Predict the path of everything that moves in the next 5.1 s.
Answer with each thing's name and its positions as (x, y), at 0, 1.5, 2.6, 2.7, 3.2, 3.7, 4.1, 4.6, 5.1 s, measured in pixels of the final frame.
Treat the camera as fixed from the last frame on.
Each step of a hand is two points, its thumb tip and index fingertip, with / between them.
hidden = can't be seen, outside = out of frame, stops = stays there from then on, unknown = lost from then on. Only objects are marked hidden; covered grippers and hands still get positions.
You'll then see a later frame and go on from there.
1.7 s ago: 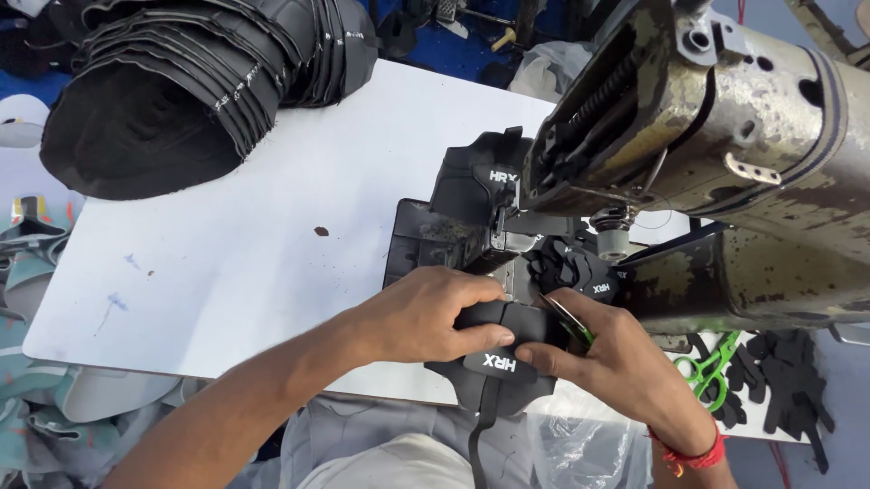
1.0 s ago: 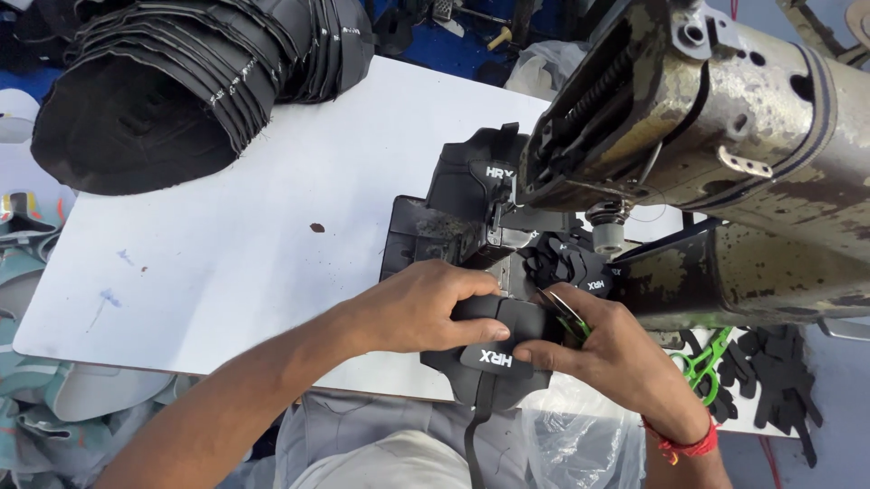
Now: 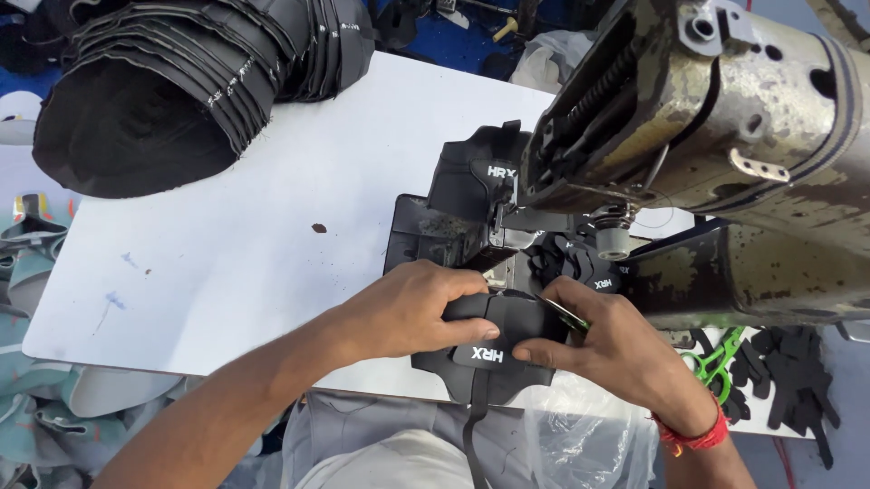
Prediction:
black HRX shoe upper: (484, 348) (485, 271) (487, 249) (488, 246) (480, 247) (493, 239) (486, 232) stops
green-handled thread snips: (565, 315) (565, 239) hidden hidden hidden (575, 238) (561, 255) hidden hidden
left hand: (492, 336)/(476, 311) (485, 242)/(476, 246) (478, 232)/(478, 223) (476, 227)/(477, 213) (494, 254)/(475, 206) (484, 238)/(465, 190) (483, 215)/(490, 168) (487, 219)/(478, 184) (486, 212)/(470, 187)
right hand: (514, 353)/(535, 305) (518, 268)/(527, 232) (515, 245)/(523, 229) (518, 243)/(525, 229) (533, 255)/(519, 238) (531, 238)/(531, 229) (552, 277)/(520, 241) (554, 228)/(545, 201) (554, 228)/(566, 201)

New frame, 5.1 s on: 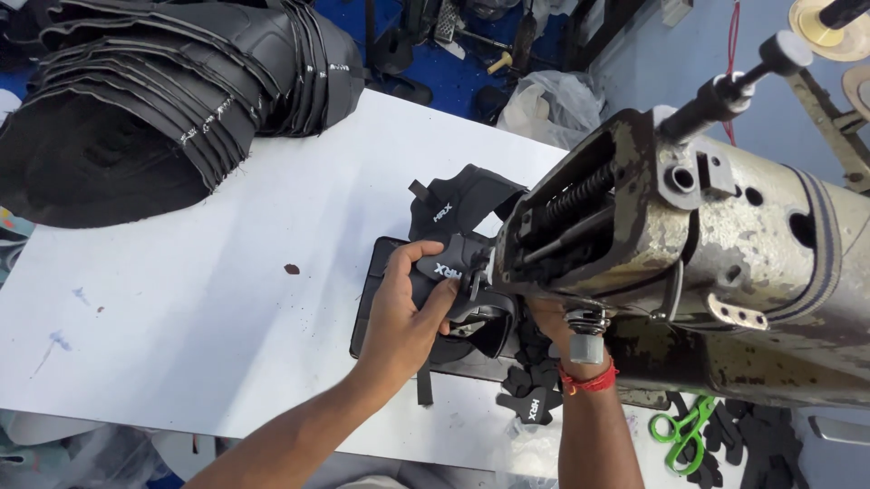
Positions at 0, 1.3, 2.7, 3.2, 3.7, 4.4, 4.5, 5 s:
black HRX shoe upper: (455, 285) (462, 314) (471, 295) (465, 311) (470, 318) (470, 321) stops
black HRX shoe upper: (459, 204) (403, 247) (424, 150) (460, 120) hidden hidden hidden hidden
green-handled thread snips: hidden hidden hidden (550, 376) (539, 330) stops
left hand: (456, 282)/(442, 251) (405, 311)/(398, 316) (346, 254)/(309, 217) (435, 350)/(450, 269) (459, 319)/(454, 290) (463, 335)/(454, 285) (462, 348)/(458, 284) (460, 315)/(456, 286)
right hand: (533, 278)/(546, 252) (620, 333)/(592, 342) (376, 344)/(426, 332) (518, 366)/(513, 344) (500, 331)/(497, 325) (498, 323)/(513, 317) (499, 325)/(510, 319) (492, 321)/(504, 320)

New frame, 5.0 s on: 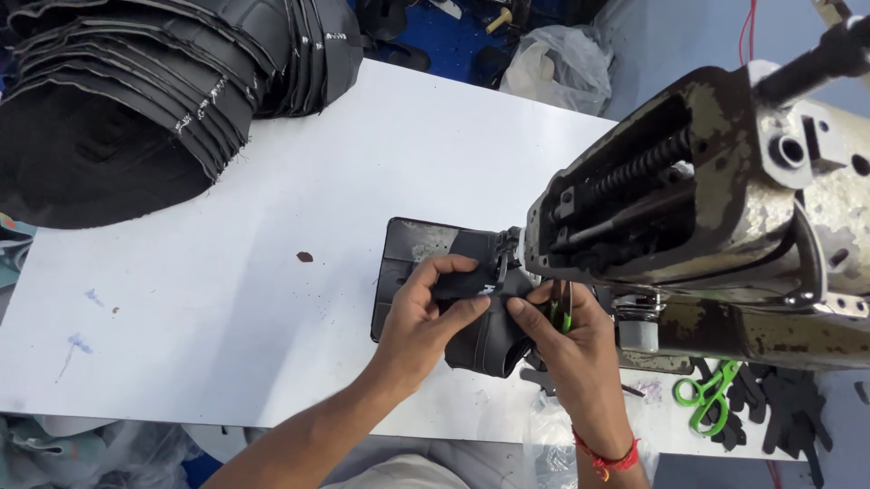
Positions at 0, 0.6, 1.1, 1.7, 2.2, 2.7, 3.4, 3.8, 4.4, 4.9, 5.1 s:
black HRX shoe upper: (487, 307) (488, 302) (487, 302) (489, 304) (489, 301) (486, 300) (491, 302) (488, 298) (479, 297) stops
green-handled thread snips: (563, 308) (567, 308) (566, 310) (581, 312) (579, 355) (579, 312) (590, 315) (580, 312) (564, 304) (565, 312) (563, 313)
left hand: (483, 301)/(476, 269) (481, 307)/(478, 267) (484, 308)/(476, 271) (493, 309)/(476, 272) (489, 304)/(476, 271) (489, 300)/(477, 271) (490, 301)/(479, 271) (488, 300)/(478, 269) (464, 278)/(480, 279) (479, 291)/(481, 283) (477, 293)/(476, 286)
right hand: (516, 305)/(528, 304) (523, 300)/(535, 305) (522, 299)/(535, 305) (534, 304)/(537, 304) (575, 299)/(553, 291) (529, 307)/(528, 296) (544, 303)/(547, 298) (533, 300)/(540, 288) (509, 298)/(532, 285) (517, 303)/(530, 281) (515, 302)/(530, 282)

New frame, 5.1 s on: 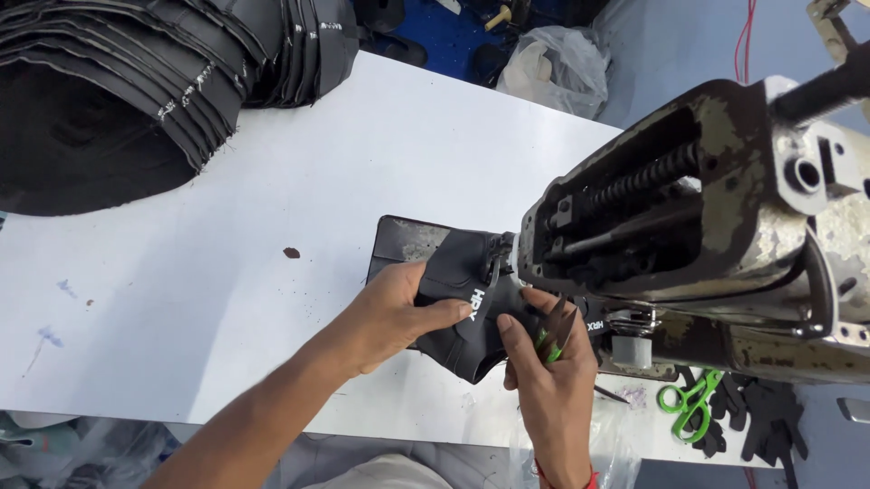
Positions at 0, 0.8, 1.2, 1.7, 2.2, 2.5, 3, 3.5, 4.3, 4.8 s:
black HRX shoe upper: (469, 302) (469, 277) (467, 280) (471, 275) (466, 258) (469, 249) (464, 252) (465, 295) (469, 295) (480, 290)
green-handled thread snips: (555, 333) (559, 308) (499, 391) (496, 388) (527, 351) (524, 349) (522, 360) (520, 359) (528, 350) (535, 323)
left hand: (467, 309)/(467, 301) (473, 283)/(474, 266) (472, 291)/(477, 260) (476, 304)/(473, 238) (473, 280)/(464, 227) (473, 275)/(464, 219) (445, 253)/(417, 290) (457, 270)/(451, 206) (473, 306)/(480, 252) (473, 299)/(475, 246)
right hand: (506, 319)/(522, 298) (513, 298)/(515, 293) (473, 365)/(491, 338) (472, 359)/(490, 326) (502, 325)/(508, 290) (498, 326)/(506, 289) (500, 334)/(512, 295) (525, 359)/(512, 300) (539, 332)/(518, 288) (543, 310)/(525, 279)

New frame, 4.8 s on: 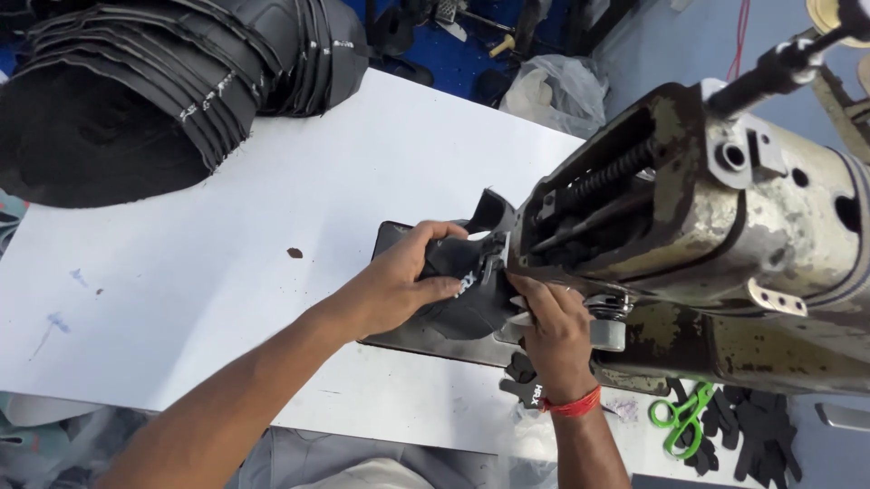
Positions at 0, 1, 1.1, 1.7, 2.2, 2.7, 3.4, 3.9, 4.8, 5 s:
black HRX shoe upper: (469, 283) (457, 247) (460, 246) (483, 223) (457, 236) stops
black HRX shoe upper: (92, 141) (92, 141) (92, 141) (92, 141) (101, 152) (145, 313) (421, 474) (469, 442) (471, 429) (475, 434)
green-handled thread snips: (521, 315) (526, 326) (530, 319) hidden hidden (668, 415) (610, 467) (603, 427) (541, 464) (542, 466)
black HRX logo patch: hidden hidden hidden hidden hidden (619, 401) (563, 485) (531, 476) (465, 457) (468, 462)
left hand: (461, 288)/(465, 240) (494, 233)/(523, 224) (495, 228)/(526, 217) (491, 194)/(488, 126) (60, 182)/outside (44, 310)/(21, 285) (385, 457)/(395, 441) (471, 469)/(448, 410) (454, 431)/(459, 396) (461, 442)/(460, 412)
right hand: (529, 303)/(512, 272) (527, 316)/(533, 283) (532, 324)/(536, 285) (598, 324)/(603, 315) (601, 348)/(615, 340) (650, 405)/(637, 399) (570, 464)/(569, 461) (557, 433)/(554, 430) (483, 455)/(522, 399) (482, 459)/(520, 399)

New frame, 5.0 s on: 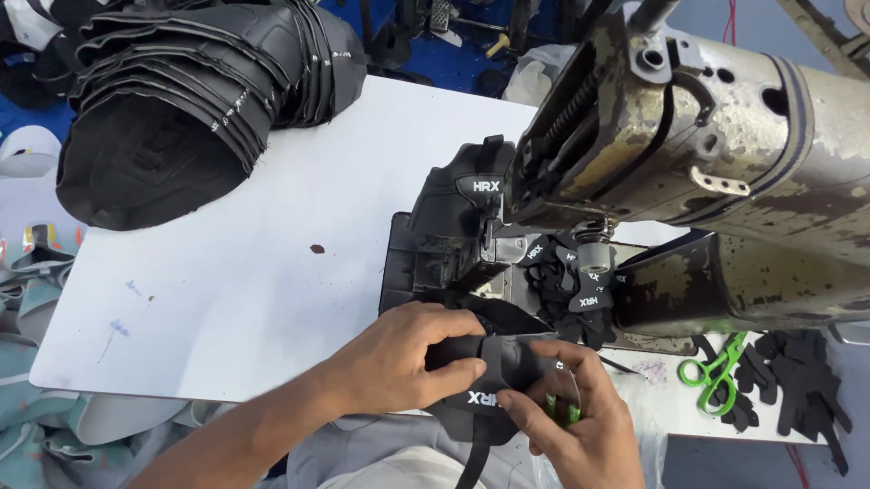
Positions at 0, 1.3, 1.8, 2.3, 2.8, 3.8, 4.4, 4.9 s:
black HRX shoe upper: (492, 369) (467, 376) (466, 375) (470, 370) (471, 368) (474, 267) (481, 258) (479, 244)
green-handled thread snips: (560, 398) (547, 344) (546, 343) (551, 341) (543, 346) (547, 245) hidden hidden
black HRX logo patch: (489, 397) (476, 388) (476, 386) (479, 383) (474, 383) (477, 279) (481, 271) (479, 250)
left hand: (478, 371)/(476, 351) (476, 364)/(462, 344) (474, 361)/(461, 349) (476, 358)/(468, 345) (473, 359)/(460, 349) (474, 249)/(463, 256) (477, 242)/(468, 248) (466, 224)/(460, 216)
right hand: (503, 396)/(534, 343) (490, 381)/(517, 335) (489, 380)/(518, 337) (500, 379)/(526, 337) (497, 382)/(529, 345) (496, 275)/(520, 232) (509, 270)/(513, 245) (522, 253)/(503, 243)

